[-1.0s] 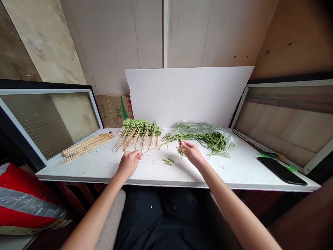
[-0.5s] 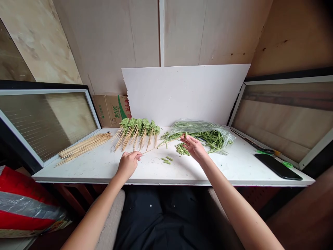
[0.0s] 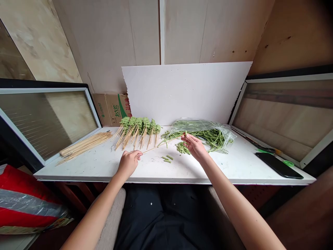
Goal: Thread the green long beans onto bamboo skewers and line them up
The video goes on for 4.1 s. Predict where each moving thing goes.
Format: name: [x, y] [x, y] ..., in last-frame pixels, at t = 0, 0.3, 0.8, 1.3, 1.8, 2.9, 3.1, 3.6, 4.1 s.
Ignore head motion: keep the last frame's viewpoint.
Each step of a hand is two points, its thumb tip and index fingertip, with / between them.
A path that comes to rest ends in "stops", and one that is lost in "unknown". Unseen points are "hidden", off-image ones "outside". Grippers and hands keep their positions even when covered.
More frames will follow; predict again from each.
short green bean piece: [186, 134] [185, 135] [183, 137] [185, 136] [177, 141] [165, 138] [165, 139] [168, 140] [169, 141]
short green bean piece: [170, 158] [170, 158] [170, 158] [170, 158] [170, 158] [170, 158] [170, 157] [186, 135] [188, 133]
right hand: [187, 135]/[184, 135] [186, 136]/[184, 137] [184, 137]/[183, 139] [186, 135]/[185, 136] [178, 140]/[178, 142] [168, 154]/[170, 156] [170, 156]/[171, 158] [186, 136]/[185, 138] [189, 135]/[187, 134]

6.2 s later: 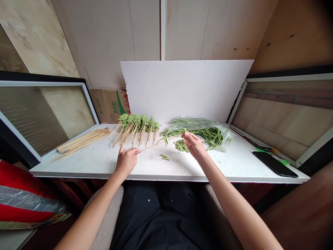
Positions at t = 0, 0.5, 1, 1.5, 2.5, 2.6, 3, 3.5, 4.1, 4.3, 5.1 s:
short green bean piece: [166, 140] [166, 139] [170, 140] [166, 136] [163, 134] [165, 136] [169, 140] stops
short green bean piece: [185, 131] [184, 132] [173, 138] [168, 135] [165, 133] [167, 134] [170, 139] stops
short green bean piece: [164, 156] [164, 156] [164, 156] [164, 156] [176, 140] [182, 135] [187, 133] stops
right hand: [185, 133]/[184, 132] [185, 133]/[184, 134] [174, 138]/[174, 141] [171, 142]/[169, 144] [177, 139]/[174, 140] [183, 135]/[180, 137] [188, 133]/[184, 133] [186, 133]/[183, 133] [187, 133]/[184, 134] [187, 133]/[183, 134] [186, 134]/[183, 137]

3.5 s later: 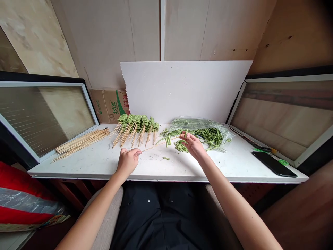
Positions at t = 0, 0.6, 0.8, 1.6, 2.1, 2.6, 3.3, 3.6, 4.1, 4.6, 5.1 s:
short green bean piece: [168, 140] [168, 141] [168, 141] [167, 141] [166, 143] [167, 139] [168, 140] [170, 140] [169, 141] [162, 136] [162, 136]
short green bean piece: [170, 140] [170, 140] [170, 140] [168, 141] [167, 142] [169, 139] [170, 139] [171, 139] [171, 140] [164, 135] [165, 135]
short green bean piece: [186, 134] [186, 134] [186, 134] [185, 134] [184, 136] [184, 133] [180, 135] [173, 139] [172, 140] [166, 134] [167, 134]
short green bean piece: [166, 158] [166, 158] [166, 158] [166, 158] [166, 158] [166, 158] [166, 158] [166, 158] [166, 158] [166, 158] [174, 143]
right hand: [186, 133]/[182, 134] [187, 133]/[184, 135] [187, 134]/[183, 134] [186, 134]/[183, 137] [185, 136]/[182, 140] [186, 133]/[184, 134] [180, 135]/[179, 137] [174, 139]/[173, 141] [173, 139]/[173, 143] [167, 150]/[168, 154] [173, 144]/[173, 146]

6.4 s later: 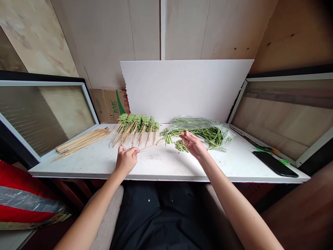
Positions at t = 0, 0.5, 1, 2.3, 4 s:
bamboo skewer with a few bean pieces: [158, 143] [158, 143] [157, 145] [159, 143] [145, 149]
short green bean piece: [167, 139] [166, 139] [166, 141] [168, 139] [153, 145]
short green bean piece: [169, 139] [168, 139] [167, 141] [170, 139] [155, 145]
short green bean piece: [171, 138] [170, 138] [169, 140] [172, 139] [156, 144]
short green bean piece: [186, 132] [185, 132] [182, 136] [185, 134] [157, 144]
left hand: [135, 151]/[139, 153] [135, 151]/[139, 153] [133, 152]/[138, 154] [135, 153]/[141, 154] [123, 158]/[127, 159]
right hand: [187, 133]/[185, 132] [186, 133]/[185, 133] [183, 135]/[182, 136] [184, 134]/[183, 135] [192, 125]/[193, 122]

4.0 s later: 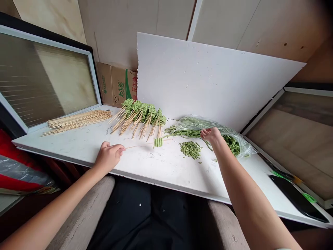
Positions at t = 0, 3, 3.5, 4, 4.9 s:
bamboo skewer with a few bean pieces: [146, 144] hidden [149, 155] [148, 151] [147, 151]
short green bean piece: [156, 142] hidden [158, 152] [157, 148] [157, 149]
short green bean piece: [158, 142] hidden [160, 152] [158, 148] [158, 149]
short green bean piece: [160, 142] hidden [162, 151] [160, 148] [160, 148]
short green bean piece: [161, 142] hidden [164, 151] [162, 147] [161, 148]
skewer full of green bean pieces: hidden [119, 108] [119, 108] [119, 108] [113, 114]
right hand: [205, 128]/[206, 125] [194, 123]/[195, 125] [195, 123]/[195, 125] [194, 124]/[196, 124] [193, 133]/[194, 133]

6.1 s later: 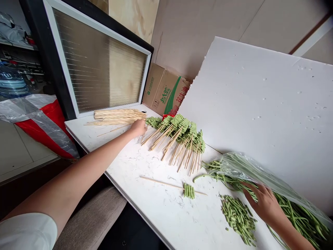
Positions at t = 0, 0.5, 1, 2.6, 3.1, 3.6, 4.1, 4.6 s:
skewer full of green bean pieces: [150, 122] [149, 122] [150, 122] hidden hidden hidden [164, 122] [166, 123]
left hand: [146, 130]/[144, 131] [142, 123]/[140, 123] [145, 126]/[144, 128] unknown
right hand: [245, 191]/[239, 182] [251, 192]/[249, 180] unknown

